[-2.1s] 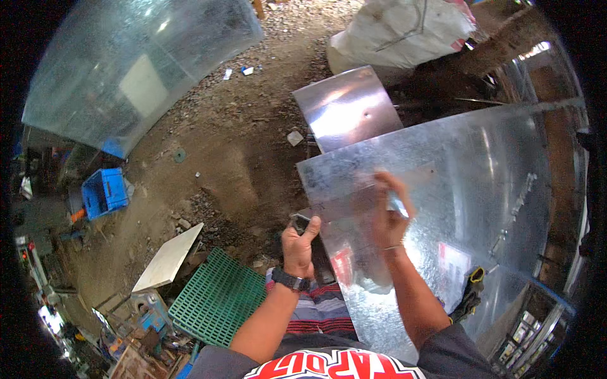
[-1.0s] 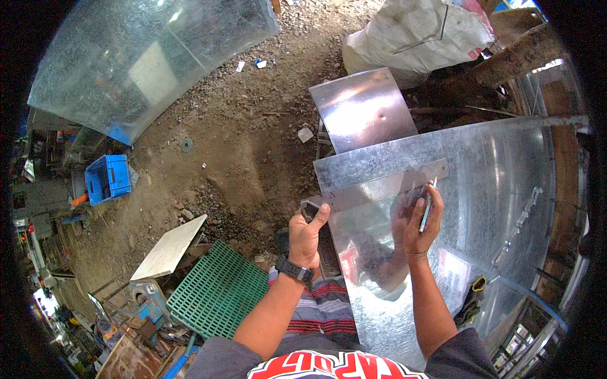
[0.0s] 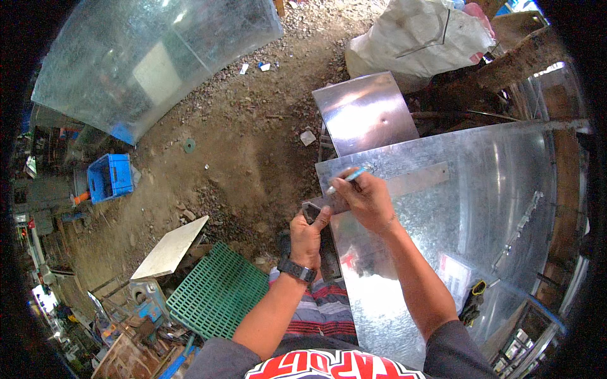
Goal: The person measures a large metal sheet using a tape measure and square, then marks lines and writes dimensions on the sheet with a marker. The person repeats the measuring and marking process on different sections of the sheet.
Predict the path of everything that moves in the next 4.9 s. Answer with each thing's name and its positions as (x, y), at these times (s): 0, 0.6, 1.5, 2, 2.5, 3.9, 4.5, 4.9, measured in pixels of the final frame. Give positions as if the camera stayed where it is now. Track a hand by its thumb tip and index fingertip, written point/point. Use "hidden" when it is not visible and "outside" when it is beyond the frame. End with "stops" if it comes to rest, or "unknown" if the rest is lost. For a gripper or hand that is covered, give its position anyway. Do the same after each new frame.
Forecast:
steel try square with dark handle: (394, 187) (359, 195) (360, 190) (357, 186) (358, 184) (357, 182) (385, 176) (427, 276)
thin light-blue pen: (349, 179) (388, 175) (435, 205) (435, 205) (434, 206) (396, 153) (357, 181) (440, 319)
left hand: (329, 207)/(328, 209) (325, 207)/(322, 208) (326, 202)/(326, 204) (327, 199)/(326, 200) (326, 198)/(325, 201) (324, 195)/(322, 197) (320, 197)/(320, 199) (389, 330)/(415, 300)
right hand: (339, 183)/(341, 187) (380, 183)/(382, 179) (428, 192)/(429, 181) (428, 195)/(428, 185) (427, 196)/(429, 184) (388, 162)/(394, 163) (340, 183)/(338, 172) (443, 306)/(438, 297)

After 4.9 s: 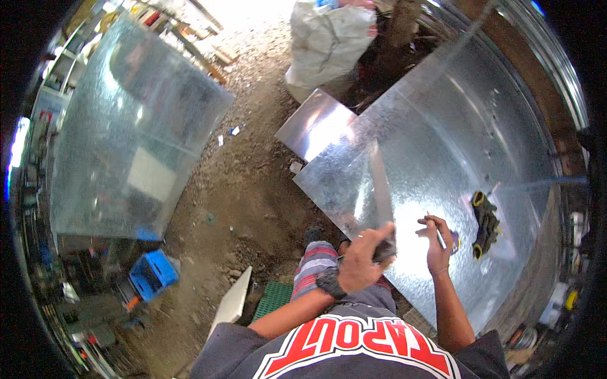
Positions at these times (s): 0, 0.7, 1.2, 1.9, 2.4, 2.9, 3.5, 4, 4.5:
steel try square with dark handle: (383, 204) (428, 210) (437, 214) stops
thin light-blue pen: (437, 234) (408, 352) (414, 305) (386, 265) (426, 230) (481, 170) (490, 185) (497, 198) (425, 316)
white marker with black end: hidden (498, 191) (498, 191) (498, 191) (498, 191) (498, 191) (488, 166) (515, 209) (445, 331)
left hand: (390, 255)/(389, 223) (393, 224)/(415, 222) (408, 279)/(412, 262) (388, 273)/(384, 274) (434, 240)/(422, 231) (482, 176)/(477, 167) (474, 164)/(466, 152) (493, 206)/(494, 196) (424, 327)/(421, 320)
right hand: (431, 223)/(426, 219) (408, 344)/(403, 342) (407, 313)/(403, 314) outside (406, 309)/(411, 303) (366, 317)/(366, 312) (409, 339)/(405, 336) (408, 344)/(410, 343) (432, 323)/(428, 321)

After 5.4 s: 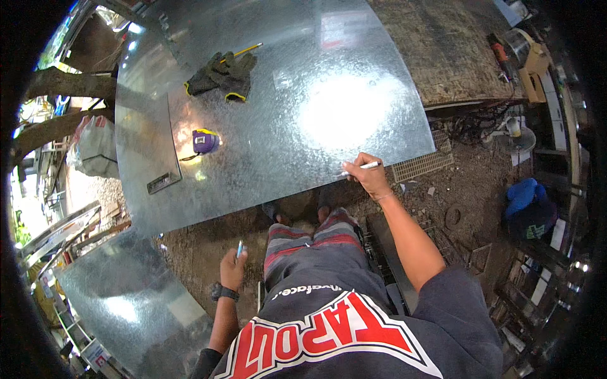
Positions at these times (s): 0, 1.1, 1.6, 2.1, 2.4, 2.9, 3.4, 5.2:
thin light-blue pen: (239, 250) (240, 279) (244, 279) (248, 279) (257, 280) (258, 283) (258, 284) (267, 290)
white marker with black end: (362, 168) (353, 171) (353, 169) (353, 163) (335, 165) (334, 165) (328, 165) (285, 176)
left hand: (245, 253)/(241, 258) (245, 280)/(244, 291) (248, 280)/(248, 290) (253, 279)/(253, 288) (260, 282)/(262, 288) (263, 284)/(266, 291) (262, 285)/(265, 292) (270, 289)/(273, 296)
right hand: (345, 165)/(357, 172) (338, 170)/(350, 175) (338, 166)/(349, 173) (337, 160)/(348, 168) (322, 166)/(335, 171) (322, 166)/(336, 170) (316, 166)/(330, 169) (282, 178)/(296, 176)

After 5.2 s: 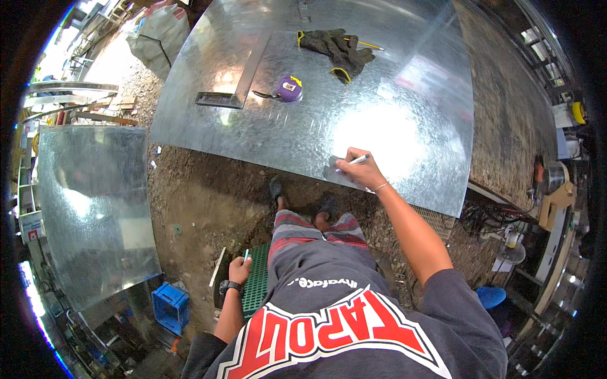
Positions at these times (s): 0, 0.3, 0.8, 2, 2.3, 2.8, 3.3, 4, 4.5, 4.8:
thin light-blue pen: (246, 256) (243, 258) (240, 253) (233, 258) (230, 257) (224, 255) (196, 231) (240, 279) (250, 284) (246, 283)
white marker with black end: (354, 162) (347, 159) (347, 158) (331, 152) (342, 144) (331, 138) (325, 151) (322, 149) (295, 138) (297, 140)
left hand: (249, 257)/(247, 265) (248, 258)/(246, 266) (245, 256)/(242, 263) (237, 260)/(236, 267) (235, 259)/(233, 265) (228, 256)/(227, 264) (201, 234)/(200, 242) (245, 278)/(247, 286) (254, 283)/(257, 290) (249, 282)/(252, 290)
right hand: (340, 163)/(352, 169) (332, 160)/(344, 166) (334, 159)/(346, 164) (317, 155)/(329, 159) (323, 146)/(334, 152) (314, 139)/(326, 146) (308, 152)/(320, 158) (308, 152)/(320, 155) (282, 144)/(295, 145) (282, 145)/(295, 148)

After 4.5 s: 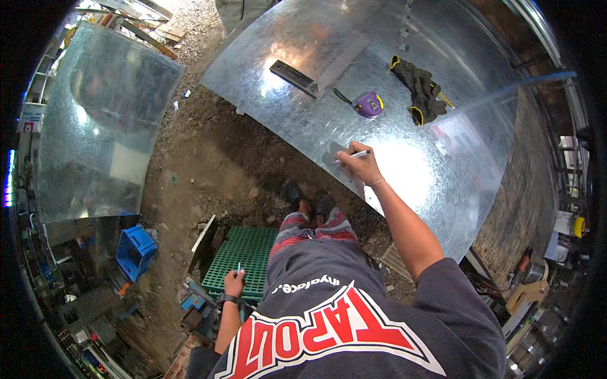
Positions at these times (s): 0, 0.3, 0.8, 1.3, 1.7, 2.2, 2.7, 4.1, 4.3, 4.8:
thin light-blue pen: (239, 269) (235, 267) (223, 245) (215, 242) (216, 240) (215, 244) (215, 243) (222, 249) stops
white marker with black end: (355, 155) (355, 158) (354, 158) (348, 153) (348, 151) (340, 147) (332, 142) (308, 125) (309, 126) (311, 121)
left hand: (243, 270)/(242, 278) (239, 267)/(238, 276) (226, 248)/(224, 256) (220, 244)/(218, 252) (220, 241)/(218, 250) (219, 245)/(217, 254) (218, 245)/(216, 254) (225, 250)/(226, 259) stops
right hand: (340, 154)/(351, 162) (339, 156)/(349, 163) (340, 156)/(349, 164) (332, 152)/(342, 159) (332, 150)/(343, 157) (325, 146)/(337, 152) (318, 140)/(329, 147) (294, 126)/(305, 130) (295, 127)/(305, 131) (296, 122)/(306, 128)

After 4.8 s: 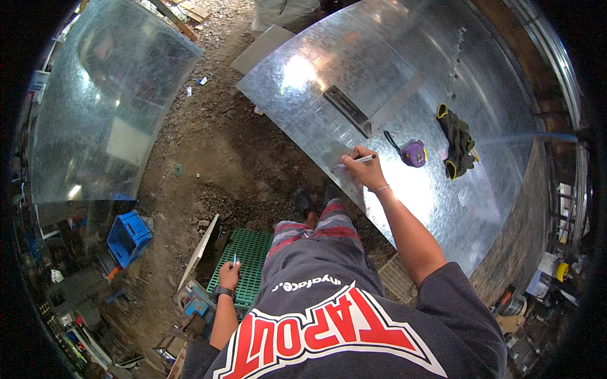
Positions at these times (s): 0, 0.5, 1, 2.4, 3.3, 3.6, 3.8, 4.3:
white marker with black end: (358, 160) (351, 157) (345, 150) (346, 136) (320, 126) (321, 124) (321, 124) (314, 119)
right hand: (343, 158)/(352, 165) (336, 154)/(346, 161) (330, 148)/(340, 154) (328, 135)/(339, 142) (305, 124)/(317, 129) (306, 123)/(317, 129) (307, 122)/(318, 128) (299, 118)/(310, 123)

